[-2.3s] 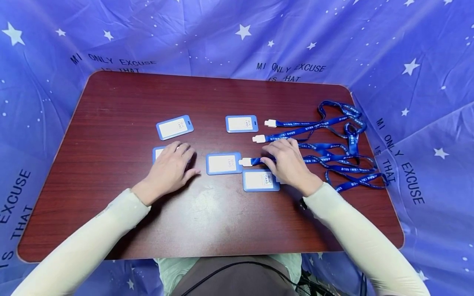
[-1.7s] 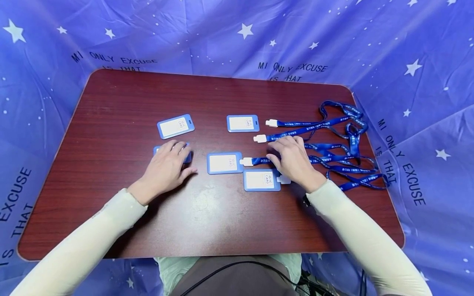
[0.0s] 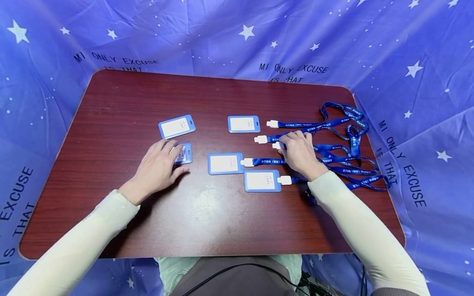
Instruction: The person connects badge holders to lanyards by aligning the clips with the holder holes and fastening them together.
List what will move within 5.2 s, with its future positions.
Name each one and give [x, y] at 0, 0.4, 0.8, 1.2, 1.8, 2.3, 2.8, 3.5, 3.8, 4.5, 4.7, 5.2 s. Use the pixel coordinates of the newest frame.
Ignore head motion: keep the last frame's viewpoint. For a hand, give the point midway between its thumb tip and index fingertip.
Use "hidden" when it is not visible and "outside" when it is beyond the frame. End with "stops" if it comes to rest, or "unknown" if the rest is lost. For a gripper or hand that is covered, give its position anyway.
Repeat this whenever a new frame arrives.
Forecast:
blue lanyard with white clip: [329, 148] [329, 148] [328, 150] [325, 153] [320, 153] [317, 153] [314, 152] [312, 152] [311, 152] [308, 152] [306, 151] [301, 150]
left hand: [190, 157] [190, 156] [190, 156] [189, 156] [184, 155] stops
right hand: [285, 144] [286, 145] [284, 146] [279, 147] [273, 147] [270, 146] [268, 146] [267, 145] [265, 145] [261, 144] [259, 145] [253, 145]

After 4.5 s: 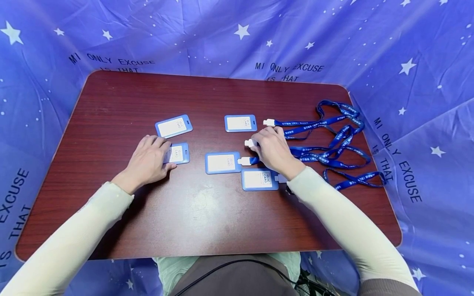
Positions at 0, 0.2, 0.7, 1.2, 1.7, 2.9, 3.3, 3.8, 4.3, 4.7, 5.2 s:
blue lanyard with white clip: [304, 150] [302, 149] [297, 148] [291, 146] [286, 145] [274, 145] [269, 145] [264, 146] [259, 146] [257, 147] [254, 148]
right hand: [258, 143] [256, 143] [250, 143] [243, 143] [237, 142] [225, 144] [220, 146] [215, 147] [209, 149] [206, 150] [204, 151]

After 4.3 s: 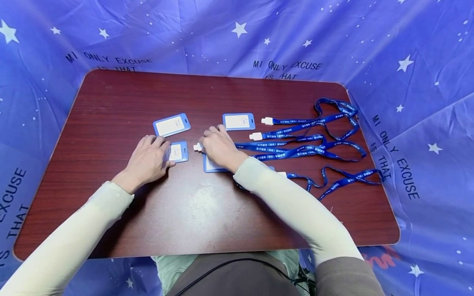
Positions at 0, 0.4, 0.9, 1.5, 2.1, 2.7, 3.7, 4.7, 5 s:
blue lanyard with white clip: [257, 145] [255, 146] [252, 147] [251, 147] [251, 146] [250, 146] [237, 147] stops
left hand: [176, 153] [176, 153] [176, 153] [176, 153] [177, 153] [176, 153] [176, 153] [185, 150] [186, 149]
right hand: [207, 147] [204, 149] [202, 150] [200, 149] [198, 148] [198, 149] [210, 141] [221, 142] [226, 142]

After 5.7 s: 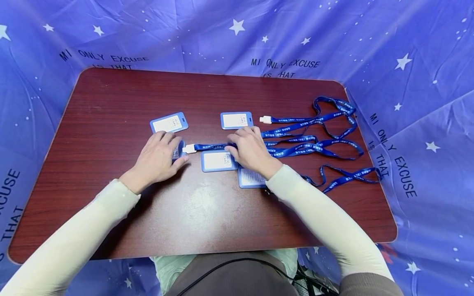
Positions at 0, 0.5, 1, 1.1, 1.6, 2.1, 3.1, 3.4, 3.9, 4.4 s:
left hand: [189, 150] [193, 148] [205, 149] [207, 149] [214, 151] [219, 155] unknown
right hand: [232, 142] [237, 141] [242, 140] [243, 139] [250, 137] [257, 135] stops

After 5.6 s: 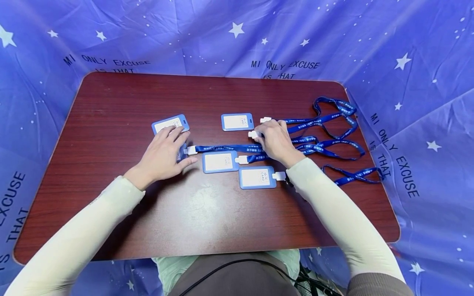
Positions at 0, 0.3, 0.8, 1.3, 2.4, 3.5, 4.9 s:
blue lanyard with white clip: [310, 124] [310, 124] [310, 125] [310, 125] [310, 125] [302, 128] [290, 129]
left hand: [198, 146] [190, 138] [181, 130] [175, 128] stops
right hand: [260, 134] [260, 135] [261, 136] [260, 136] [259, 137] [251, 137] [239, 137]

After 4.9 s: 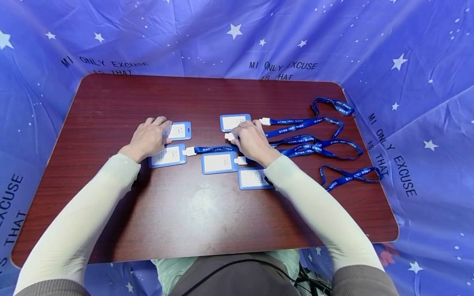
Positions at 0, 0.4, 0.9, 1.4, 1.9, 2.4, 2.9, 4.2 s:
blue lanyard with white clip: [289, 129] [286, 130] [281, 131] [276, 132] [271, 132] [268, 133] [262, 132] [257, 132]
right hand: [237, 138] [235, 138] [229, 137] [223, 138] [219, 139] [215, 139] [210, 138] [206, 134]

